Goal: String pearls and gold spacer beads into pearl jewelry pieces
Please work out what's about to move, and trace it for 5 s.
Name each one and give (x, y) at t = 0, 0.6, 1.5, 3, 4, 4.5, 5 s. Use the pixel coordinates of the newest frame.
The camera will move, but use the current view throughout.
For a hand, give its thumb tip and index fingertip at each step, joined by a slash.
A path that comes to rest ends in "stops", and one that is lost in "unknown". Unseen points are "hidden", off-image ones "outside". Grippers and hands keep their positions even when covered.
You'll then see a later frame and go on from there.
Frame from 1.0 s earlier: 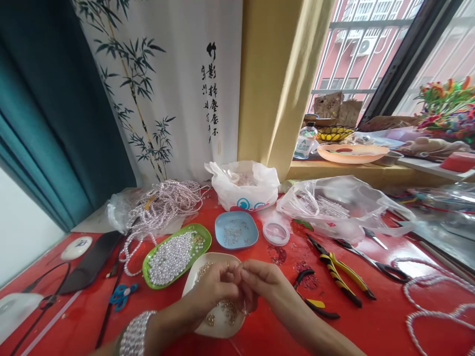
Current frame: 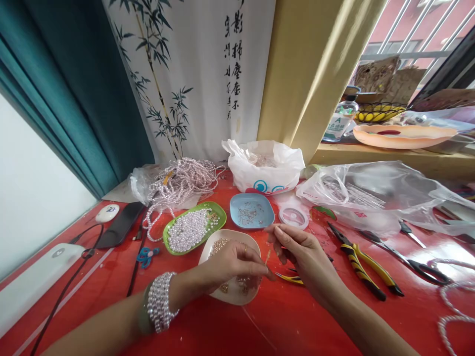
pearl and gold bead bracelet: (249, 282) (249, 263) (243, 272) (246, 264) (243, 260) stops
left hand: (269, 270)/(270, 278) (270, 269)/(275, 259) (266, 256)/(267, 264) (255, 249)/(256, 249) (250, 242)/(253, 244) (250, 244)/(253, 246) (248, 248)/(252, 249)
right hand: (273, 229)/(266, 234) (265, 231)/(260, 236) (260, 242)/(253, 235) (252, 214)/(252, 212) (264, 230)/(261, 232) (255, 248)/(251, 252) (257, 247)/(253, 250)

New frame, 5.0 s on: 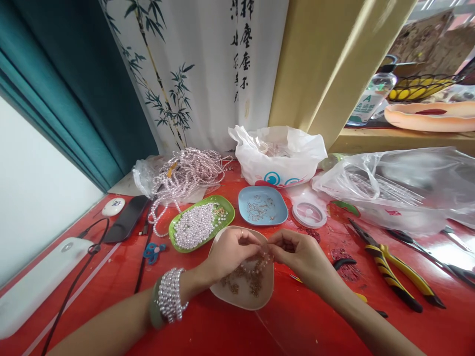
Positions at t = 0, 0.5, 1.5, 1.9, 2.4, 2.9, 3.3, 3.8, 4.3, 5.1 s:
pearl and gold bead bracelet: (254, 264) (253, 260) (255, 261) (254, 262) (253, 261) (253, 262) (253, 264) (263, 262) (259, 266) (260, 272)
left hand: (260, 248)/(264, 249) (224, 211)/(228, 211) (265, 238)/(263, 237) (266, 243)/(264, 240) (266, 243)/(265, 241) (264, 240)/(268, 234) (264, 243)/(267, 234) (268, 258)/(271, 261) (266, 250)/(268, 253) (270, 253)/(269, 259)
right hand: (270, 248)/(266, 251) (267, 241)/(267, 247) (269, 246)/(277, 250) (267, 249)/(276, 252) (267, 249)/(266, 252) (270, 240)/(265, 244) (274, 251)/(262, 252) (283, 250)/(280, 258) (277, 256)/(271, 260) (280, 259)/(273, 265)

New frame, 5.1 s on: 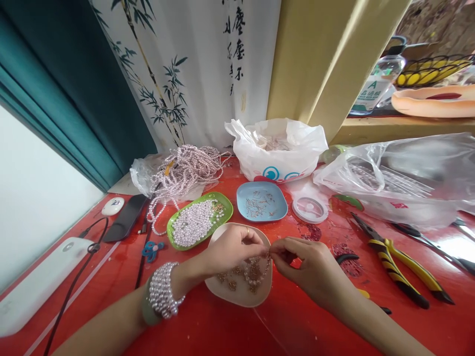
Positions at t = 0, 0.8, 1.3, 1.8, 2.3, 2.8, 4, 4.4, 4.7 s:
pearl and gold bead bracelet: (257, 269) (257, 264) (256, 264) (251, 267) (251, 268) (250, 269) (248, 267) (246, 268) (245, 263)
left hand: (267, 250)/(266, 255) (266, 254)/(267, 249) (255, 249)/(266, 247) (259, 257)/(266, 257) (252, 251)/(264, 255) (259, 261)/(263, 261) (259, 245)/(265, 244) (264, 240)/(261, 236) (259, 239)/(259, 234)
right hand: (278, 255)/(270, 262) (274, 250)/(273, 258) (271, 252)/(268, 260) (268, 256)/(266, 264) (269, 259)/(269, 266) (268, 259)/(267, 269) (267, 261)/(264, 269) (263, 261)/(259, 268) (269, 249)/(266, 252)

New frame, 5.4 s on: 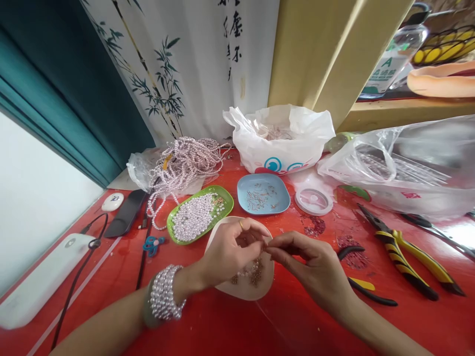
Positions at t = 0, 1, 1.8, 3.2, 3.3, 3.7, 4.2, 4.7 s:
pearl and gold bead bracelet: (250, 267) (249, 255) (255, 272) (242, 275) (242, 274) (246, 252) (238, 240) (234, 242)
small black-handled pliers: (344, 257) (344, 257) (344, 257) (355, 265) (354, 260) (294, 242) (276, 231) (281, 234)
left hand: (261, 244)/(268, 237) (267, 247)/(280, 246) (275, 257)/(284, 255) (258, 231)/(263, 231) (260, 232)/(264, 232) (256, 227)/(263, 226) (248, 221)/(255, 216) (248, 218)/(256, 220)
right hand: (269, 248)/(266, 252) (276, 244)/(277, 231) (275, 248)/(266, 241) (345, 273)/(340, 250) (348, 264)/(342, 250) (293, 247)/(289, 263) (280, 237)/(273, 252) (274, 237)/(278, 244)

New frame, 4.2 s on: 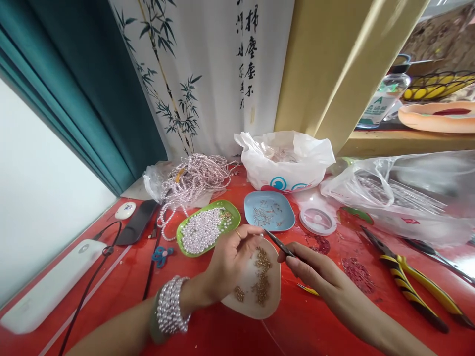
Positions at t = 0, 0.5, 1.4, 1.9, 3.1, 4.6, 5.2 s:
pearl and gold bead bracelet: (247, 255) (244, 257) (242, 272) (240, 273) (245, 255) (247, 253) (240, 247)
small black-handled pliers: (284, 248) (288, 251) (284, 256) (281, 254) (290, 252) (295, 254) (292, 258)
left hand: (258, 236)/(264, 233) (257, 234)/(264, 236) (257, 231)/(261, 228) (257, 231)/(261, 229) (254, 232)/(263, 226) (247, 234)/(260, 238) (258, 239)/(264, 241)
right hand: (288, 254)/(280, 268) (281, 254)/(284, 262) (285, 250)/(282, 275) (282, 248)/(282, 273) (287, 255)/(283, 266) (288, 255)/(292, 270) (284, 261)/(289, 274)

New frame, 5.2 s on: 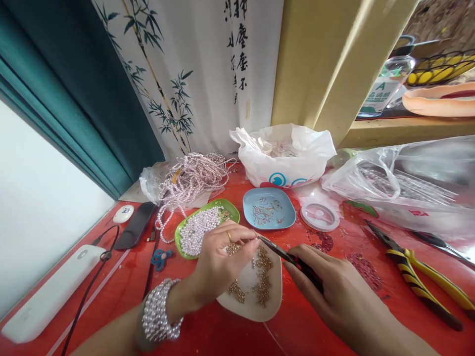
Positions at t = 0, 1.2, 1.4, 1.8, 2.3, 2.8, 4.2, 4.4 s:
pearl and gold bead bracelet: (236, 249) (242, 262) (240, 261) (239, 264) (243, 258) (238, 257) (270, 282) (269, 283)
small black-handled pliers: (292, 259) (284, 271) (283, 270) (282, 268) (282, 269) (285, 264) (321, 248) (321, 248)
left hand: (255, 239)/(261, 242) (251, 248)/(258, 248) (251, 249)/(258, 248) (252, 252)/(255, 251) (252, 250)/(259, 246) (253, 247)/(260, 247) (257, 232)/(267, 234) (259, 232)/(266, 235)
right hand: (284, 262)/(290, 274) (278, 274)/(272, 287) (278, 276)/(279, 289) (278, 277)/(282, 285) (277, 276)/(280, 289) (281, 272)/(284, 276) (275, 264)/(272, 272) (281, 264)/(277, 274)

